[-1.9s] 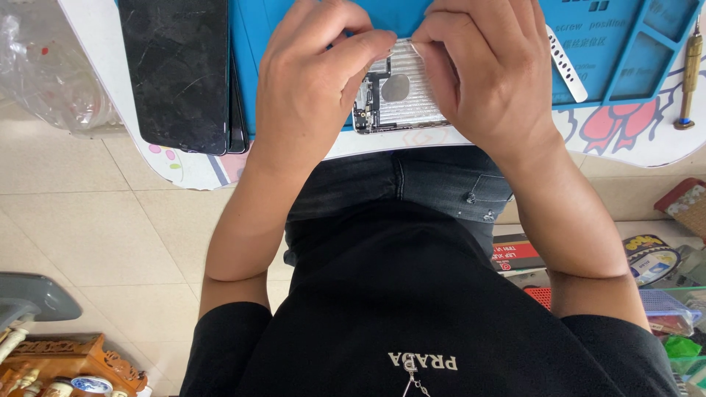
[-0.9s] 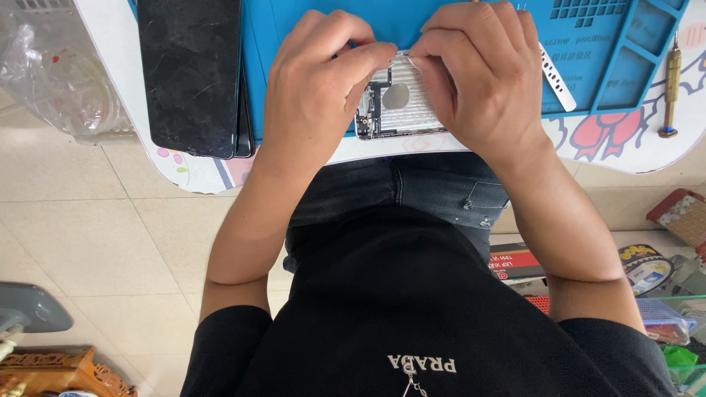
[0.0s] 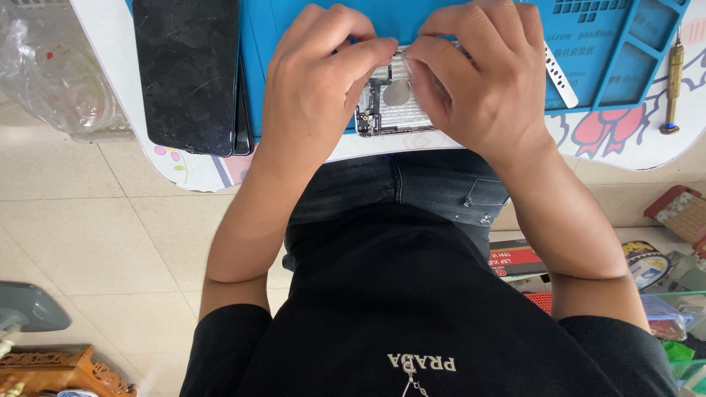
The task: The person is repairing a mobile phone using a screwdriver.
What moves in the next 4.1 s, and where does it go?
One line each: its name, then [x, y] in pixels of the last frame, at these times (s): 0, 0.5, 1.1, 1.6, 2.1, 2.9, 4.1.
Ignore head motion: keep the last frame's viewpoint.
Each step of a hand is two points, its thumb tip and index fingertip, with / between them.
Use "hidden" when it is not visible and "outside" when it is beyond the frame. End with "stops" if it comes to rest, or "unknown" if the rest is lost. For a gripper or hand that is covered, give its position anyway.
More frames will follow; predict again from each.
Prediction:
right hand: [433, 66]/[428, 58] [431, 65]/[426, 55] [471, 50]/[456, 32] [450, 57]/[443, 52] [456, 58]/[450, 61] [455, 72]/[449, 66] [445, 61]/[437, 51]

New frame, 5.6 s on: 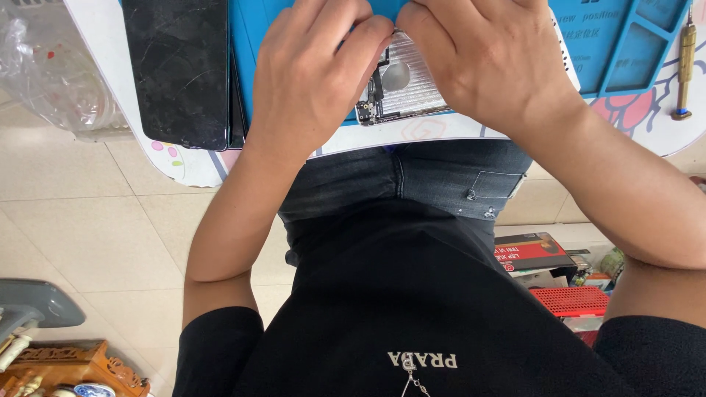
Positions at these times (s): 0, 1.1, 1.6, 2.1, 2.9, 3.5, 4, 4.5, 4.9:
open silver phone rear housing: [422, 72] [424, 84] [426, 85] [427, 83] [426, 79] [428, 77] [433, 75] [444, 73] [444, 74]
left hand: [377, 39]/[382, 26] [385, 50]/[382, 37] [381, 55]/[382, 42] [382, 55]/[382, 38] [378, 44]/[378, 38] [387, 46]/[383, 39] [383, 39]/[384, 37] [382, 36]/[380, 38] [383, 46]/[375, 45]
right hand: [445, 37]/[434, 28] [430, 46]/[418, 31] [428, 46]/[419, 41] [428, 46]/[419, 37] [434, 41]/[417, 36] [432, 40]/[419, 40] [472, 58]/[473, 34] [486, 143]/[574, 95] [508, 161]/[582, 84]

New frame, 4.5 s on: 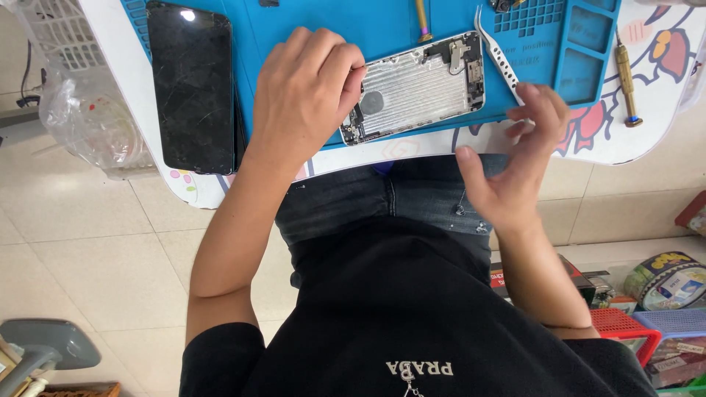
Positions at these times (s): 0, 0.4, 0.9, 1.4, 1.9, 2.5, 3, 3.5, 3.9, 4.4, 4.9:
open silver phone rear housing: [409, 90] [408, 91] [417, 104] [427, 121] [435, 151] [447, 157] stops
left hand: [356, 66]/[352, 67] [357, 74]/[348, 72] [361, 91]/[351, 88] [364, 112]/[357, 108] [366, 136]/[356, 130] [371, 140]/[364, 135] [373, 137]/[369, 130] [370, 140]/[367, 128] [369, 146]/[365, 125] [365, 145]/[359, 124] [367, 138]/[358, 129]
right hand: [456, 149]/[518, 99] [473, 160]/[527, 91] [474, 143]/[472, 95] [479, 133]/[503, 44] [494, 184]/[515, 74] [505, 196]/[525, 88] [503, 206]/[534, 87] [499, 218]/[543, 87] [499, 222]/[554, 81] [505, 221]/[552, 78] [498, 221]/[550, 79]

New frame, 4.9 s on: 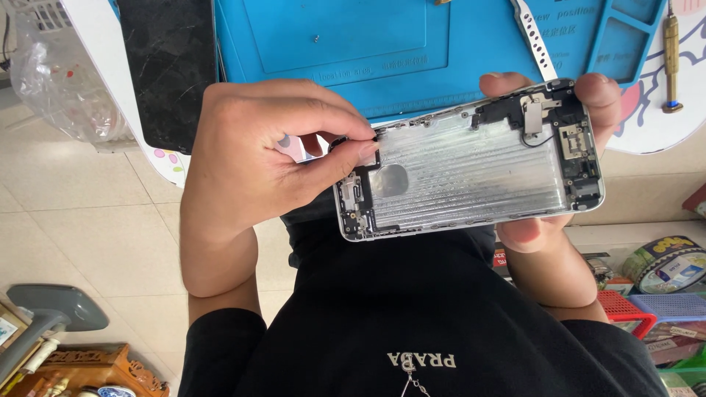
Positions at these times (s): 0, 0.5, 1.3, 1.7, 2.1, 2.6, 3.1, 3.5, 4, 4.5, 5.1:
open silver phone rear housing: [464, 163] [467, 174] [455, 172] [456, 193] [456, 198] [456, 200] [457, 200] [441, 195] [441, 212] [441, 215] [441, 192]
left hand: [374, 138]/[365, 129] [373, 151]/[363, 127] [366, 150]/[367, 138] [366, 165]/[371, 151] [364, 171]/[371, 154] [360, 174]/[370, 155] [364, 170]/[372, 153] [357, 163]/[365, 148] [371, 174]/[380, 158] [374, 176]/[383, 163] [377, 158]/[386, 145]
right hand: [517, 241]/[591, 77] [526, 248]/[597, 82] [518, 239]/[561, 90] [498, 256]/[561, 117] [505, 262]/[563, 121] [509, 268]/[562, 125] [508, 261]/[558, 121] [503, 280]/[559, 99] [456, 182]/[439, 123] [425, 182]/[434, 162] [440, 156]/[460, 149]

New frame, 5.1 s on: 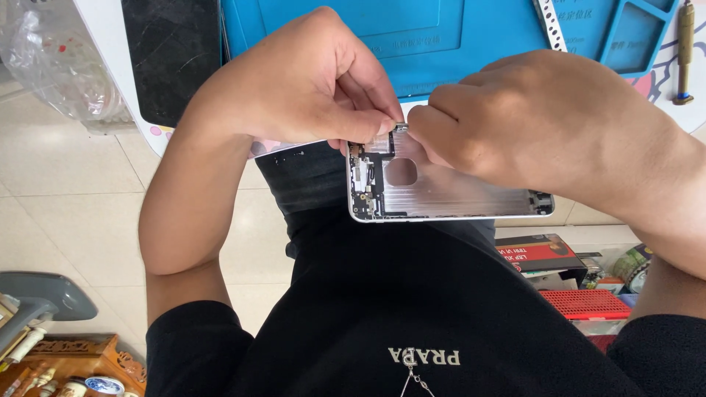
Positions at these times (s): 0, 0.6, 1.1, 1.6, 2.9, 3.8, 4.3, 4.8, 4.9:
open silver phone rear housing: [448, 171] [456, 177] [453, 175] [454, 176] [462, 174] [460, 172] [464, 175] [467, 170] [470, 175]
right hand: [448, 134]/[470, 126] [455, 121]/[431, 111] [440, 125]/[423, 114] [471, 132]/[433, 129] [474, 136]/[432, 130] [479, 137]/[424, 134] [466, 123]/[435, 112] [443, 132]/[429, 108] [435, 128]/[425, 110]

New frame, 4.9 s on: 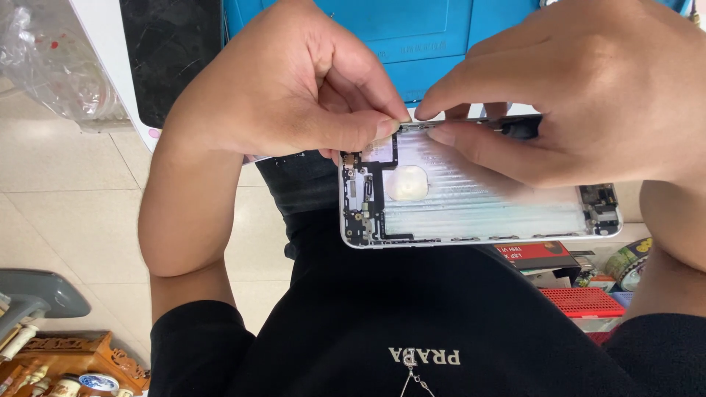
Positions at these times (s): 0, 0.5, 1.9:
right hand: [443, 132]/[434, 114] [427, 139]/[429, 120] [436, 123]/[429, 105]

